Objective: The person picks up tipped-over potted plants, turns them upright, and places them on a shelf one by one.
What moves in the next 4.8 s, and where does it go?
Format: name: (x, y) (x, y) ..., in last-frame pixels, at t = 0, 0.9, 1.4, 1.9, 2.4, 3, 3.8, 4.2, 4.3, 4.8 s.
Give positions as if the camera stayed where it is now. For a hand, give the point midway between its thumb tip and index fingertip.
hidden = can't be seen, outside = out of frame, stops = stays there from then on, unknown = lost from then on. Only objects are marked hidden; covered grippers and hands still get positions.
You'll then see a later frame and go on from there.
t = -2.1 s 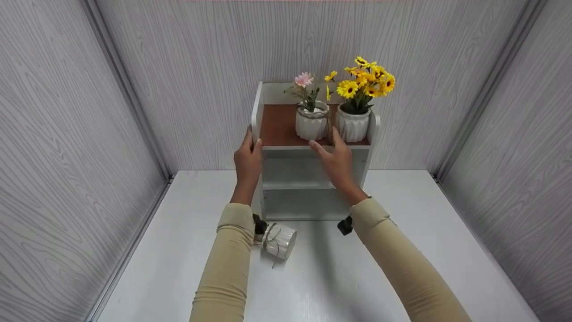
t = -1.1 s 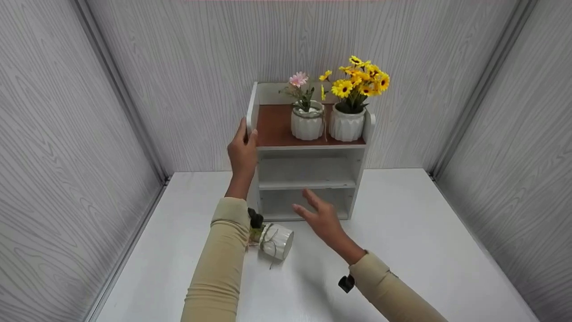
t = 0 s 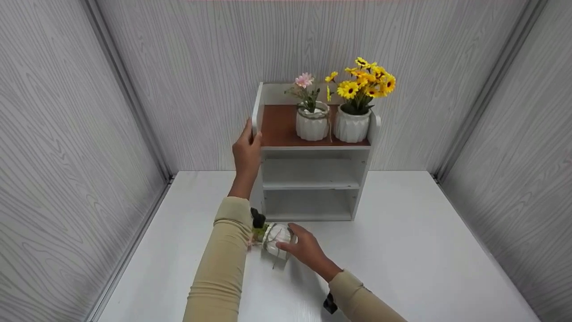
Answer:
white pot with pink and yellow flowers: (278, 241) (279, 239) (287, 235) (292, 238) (297, 243) (299, 248) stops
right hand: (278, 229) (282, 228) (289, 228) (298, 231) (301, 235) (300, 237) (298, 233) stops

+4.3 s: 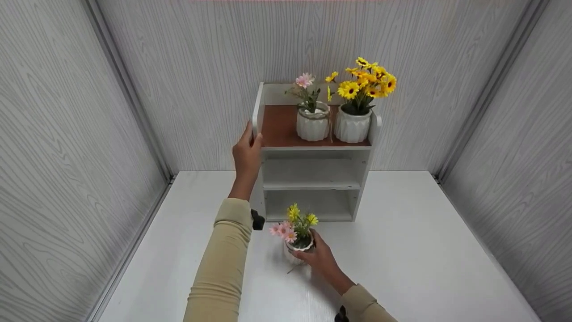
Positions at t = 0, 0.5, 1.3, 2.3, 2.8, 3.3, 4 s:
white pot with pink and yellow flowers: (299, 249) (299, 249) (301, 240) (299, 181) (292, 155) (285, 142) (280, 133)
right hand: (298, 234) (296, 235) (300, 224) (299, 167) (290, 140) (282, 127) (278, 117)

